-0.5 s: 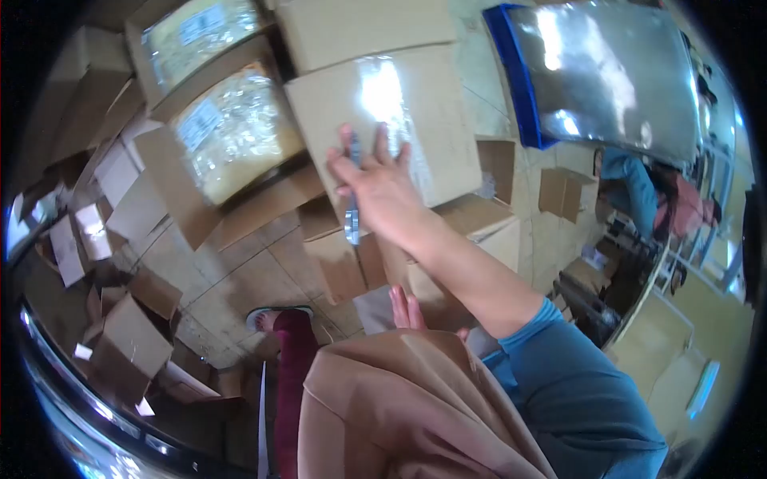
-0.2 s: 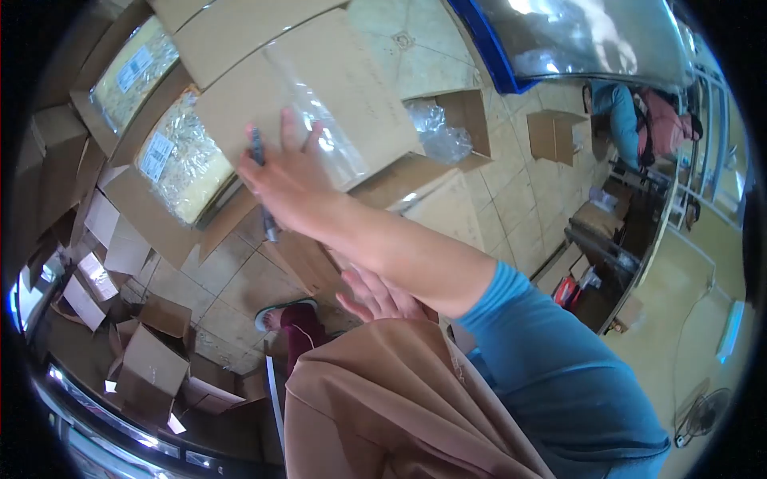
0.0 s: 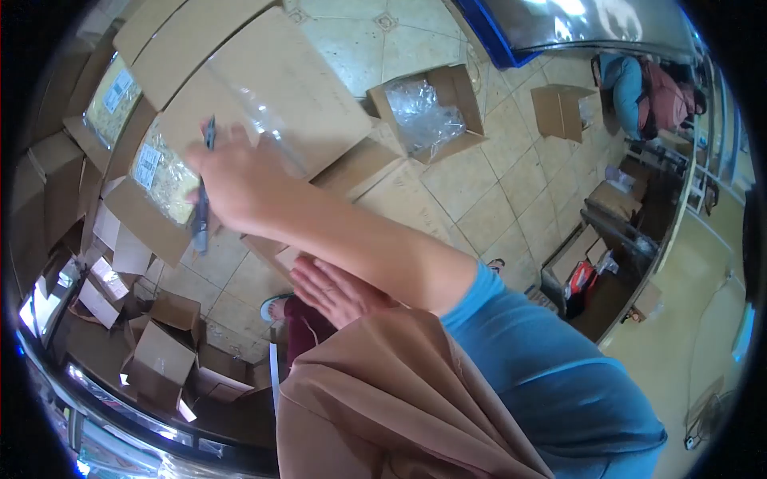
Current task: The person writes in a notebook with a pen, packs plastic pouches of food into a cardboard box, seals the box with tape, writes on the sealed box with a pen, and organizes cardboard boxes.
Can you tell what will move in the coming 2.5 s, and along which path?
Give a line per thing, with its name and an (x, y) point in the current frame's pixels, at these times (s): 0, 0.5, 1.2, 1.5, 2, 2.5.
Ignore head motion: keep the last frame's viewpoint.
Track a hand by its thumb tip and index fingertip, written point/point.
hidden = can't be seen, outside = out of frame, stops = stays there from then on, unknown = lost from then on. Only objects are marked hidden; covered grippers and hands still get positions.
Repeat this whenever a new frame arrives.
blue and grey pen: (204, 187) (351, 181) (508, 193) (371, 279) (374, 262) (349, 246)
small open cardboard box with clear plastic inside: (427, 114) (417, 113) (578, 173) (578, 173) (578, 173) hidden
left hand: (348, 287)/(280, 275) (401, 273)/(322, 260) (385, 285)/(317, 287) (379, 423)/(338, 432) (371, 458)/(345, 459) (354, 455)/(339, 457)
right hand: (213, 173)/(214, 147) (448, 146)/(452, 154) (492, 177)/(494, 145) (353, 279)/(335, 254) (352, 258)/(336, 234) (347, 253)/(332, 219)

